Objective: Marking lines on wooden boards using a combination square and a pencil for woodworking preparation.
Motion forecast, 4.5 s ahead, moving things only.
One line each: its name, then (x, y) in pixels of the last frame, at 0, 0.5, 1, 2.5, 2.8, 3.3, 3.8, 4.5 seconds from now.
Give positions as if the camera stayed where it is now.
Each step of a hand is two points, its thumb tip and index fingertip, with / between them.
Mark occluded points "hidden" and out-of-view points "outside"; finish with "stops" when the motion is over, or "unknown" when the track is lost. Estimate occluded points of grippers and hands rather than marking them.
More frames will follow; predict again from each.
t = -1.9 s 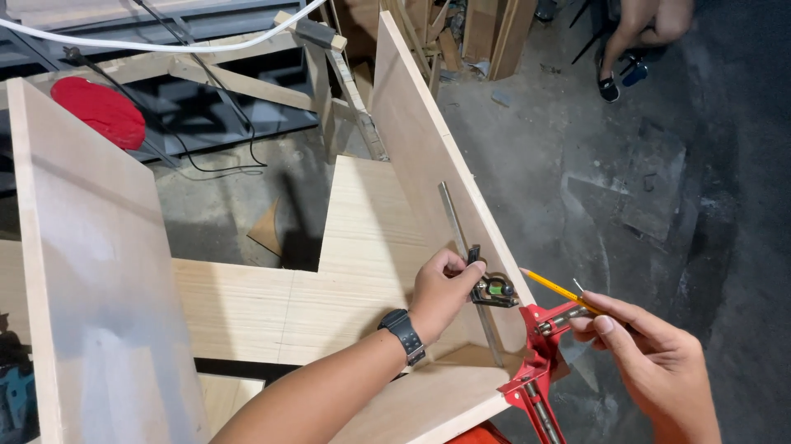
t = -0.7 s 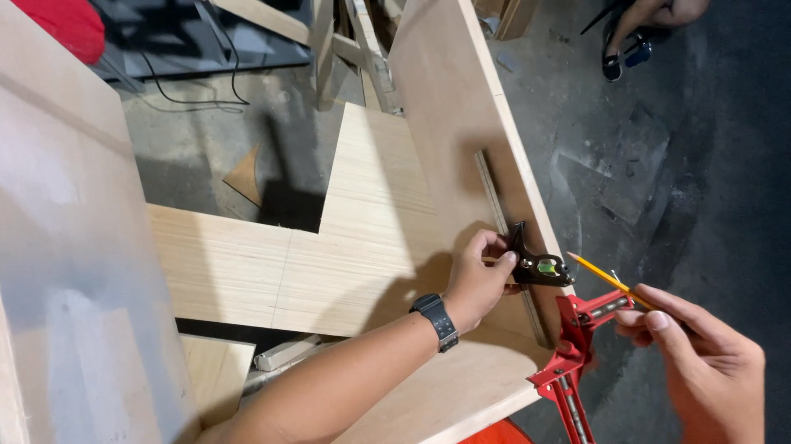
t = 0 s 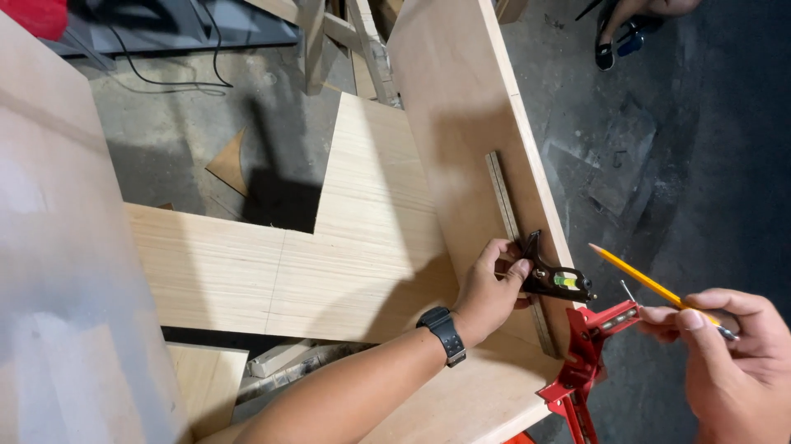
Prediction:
yellow pencil: (661, 291) (678, 297) (671, 298) (585, 328) (561, 319) (567, 320) (559, 317) (548, 317)
right hand: (689, 307)/(694, 299) (707, 315)/(700, 295) (698, 311)/(691, 291) (587, 360)/(592, 357) (579, 346)/(565, 328) (571, 353)/(564, 326) (563, 344)/(559, 330) (556, 346)/(542, 330)

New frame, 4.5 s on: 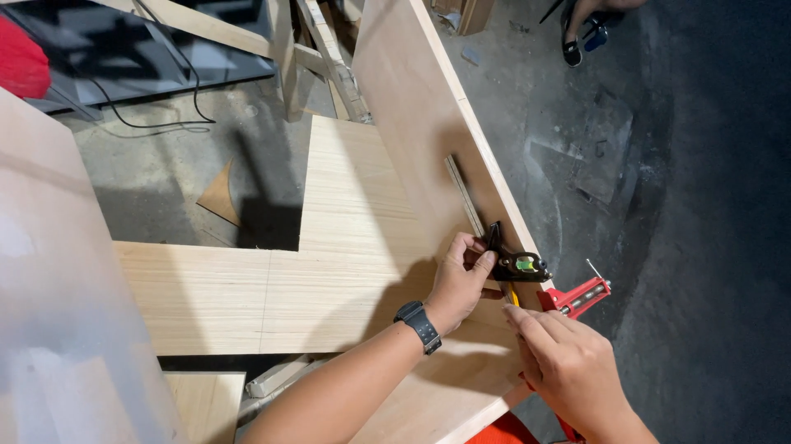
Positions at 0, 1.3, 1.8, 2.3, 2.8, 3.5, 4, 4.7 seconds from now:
combination square with black head: (496, 257) (494, 257) (444, 226) (448, 178) (377, 193) (143, 404) (131, 422) outside
yellow pencil: (514, 300) (527, 302) (617, 305) (603, 281) (577, 295) (247, 369) (198, 388) (166, 420)
left hand: (489, 253)/(484, 253) (491, 253)/(484, 254) (438, 223)/(434, 223) (439, 171)/(440, 169) (364, 190)/(359, 201) (116, 396)/(132, 368) (80, 432)/(102, 410) outside
right hand: (524, 326)/(509, 312) (548, 337)/(528, 321) (619, 315)/(623, 303) (618, 299)/(603, 279) (590, 279)/(562, 268) (162, 440)/(95, 339) (123, 409)/(114, 391) (102, 436)/(97, 415)

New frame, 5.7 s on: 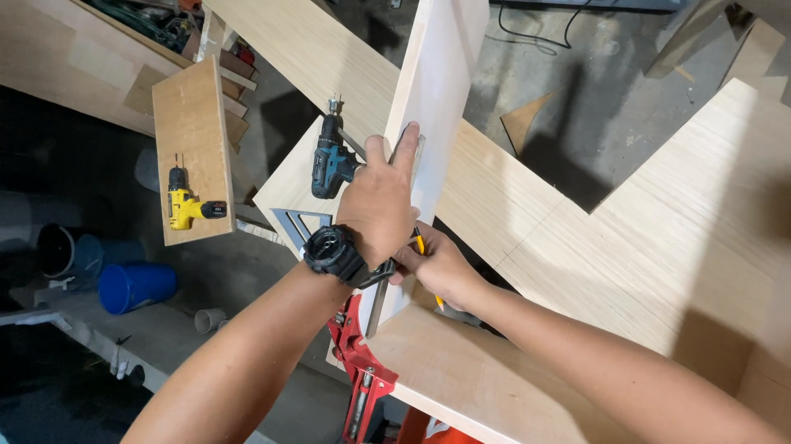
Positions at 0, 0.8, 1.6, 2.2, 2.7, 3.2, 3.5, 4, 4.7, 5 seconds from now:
yellow pencil: (428, 265) (425, 270) (420, 278) (423, 296) (445, 297) (444, 268) (467, 265) (434, 285) (420, 317) (411, 313)
left hand: (414, 212)/(408, 127) (409, 195)/(369, 109) (406, 200)/(381, 105) (405, 203)/(381, 104) (404, 206)/(379, 106) (402, 206)/(380, 110) (400, 205)/(380, 110) stops
right hand: (390, 246)/(390, 244) (392, 242)/(391, 254) (391, 246)/(386, 265) (393, 244)/(384, 269) (400, 241)/(395, 266) (438, 244)/(433, 264) (451, 235)/(449, 259) (423, 284)/(416, 287) (413, 322)/(397, 312) (410, 321)/(395, 313)

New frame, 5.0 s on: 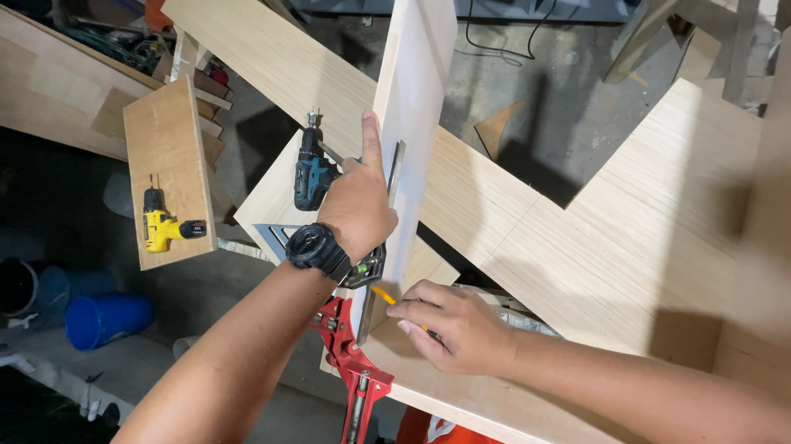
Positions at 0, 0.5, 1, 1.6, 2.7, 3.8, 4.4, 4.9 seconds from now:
combination square with black head: (376, 257) (376, 258) (376, 260) (378, 257) (386, 240) (384, 249) stops
yellow pencil: (405, 312) (385, 299) (433, 254) (419, 277) (406, 257) (412, 260) (417, 270) (416, 271)
left hand: (382, 211)/(366, 116) (376, 210)/(367, 117) (384, 208)/(362, 118) (410, 207)/(371, 117) (373, 232)/(364, 223) (370, 272)/(354, 269) (370, 262)/(356, 265) (370, 261)/(352, 270)
right hand: (405, 320)/(389, 313) (396, 324)/(382, 306) (424, 260)/(429, 265) (375, 264)/(396, 260) (382, 257)/(390, 264) (388, 270)/(387, 267) (388, 272)/(385, 277) (392, 272)/(387, 281)

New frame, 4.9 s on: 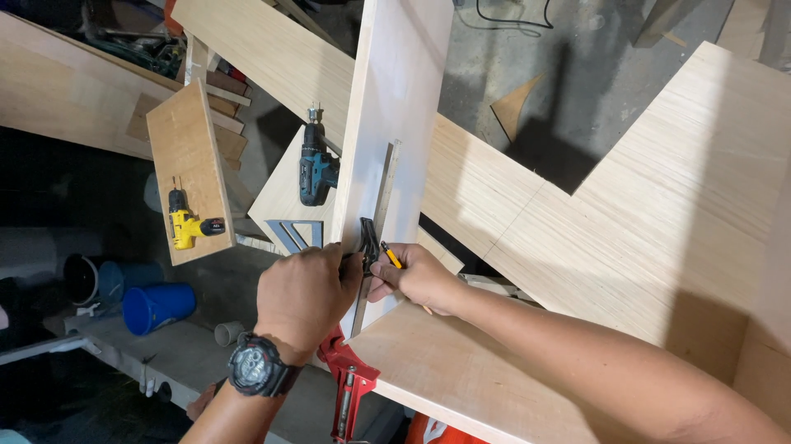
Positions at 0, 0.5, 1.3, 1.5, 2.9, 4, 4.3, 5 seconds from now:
yellow pencil: (400, 268) (399, 268) (399, 268) (399, 268) (398, 273) (397, 275) (413, 277) (418, 268)
left hand: (351, 260)/(336, 269) (356, 257)/(335, 277) (344, 244)/(331, 282) (347, 250)/(329, 283) (351, 261)/(330, 279) stops
right hand: (376, 269)/(372, 279) (371, 266)/(368, 276) (371, 267)/(368, 277) (372, 267)/(368, 275) (370, 267)/(367, 281) (368, 269)/(365, 288) (370, 261)/(374, 284) (408, 249)/(429, 279)

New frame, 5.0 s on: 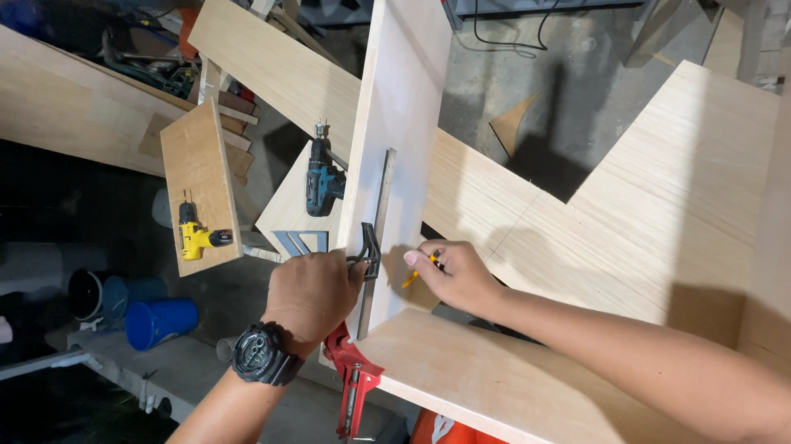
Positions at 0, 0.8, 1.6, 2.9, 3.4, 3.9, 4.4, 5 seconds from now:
yellow pencil: (420, 270) (407, 307) (378, 323) (386, 309) (387, 306) (381, 312) (430, 246) (404, 248)
right hand: (410, 253)/(431, 281) (390, 309)/(386, 308) (370, 328)/(370, 327) (375, 314)/(384, 319) (384, 315)/(388, 318) (369, 319)/(371, 324) (418, 244)/(414, 251) (378, 254)/(379, 252)

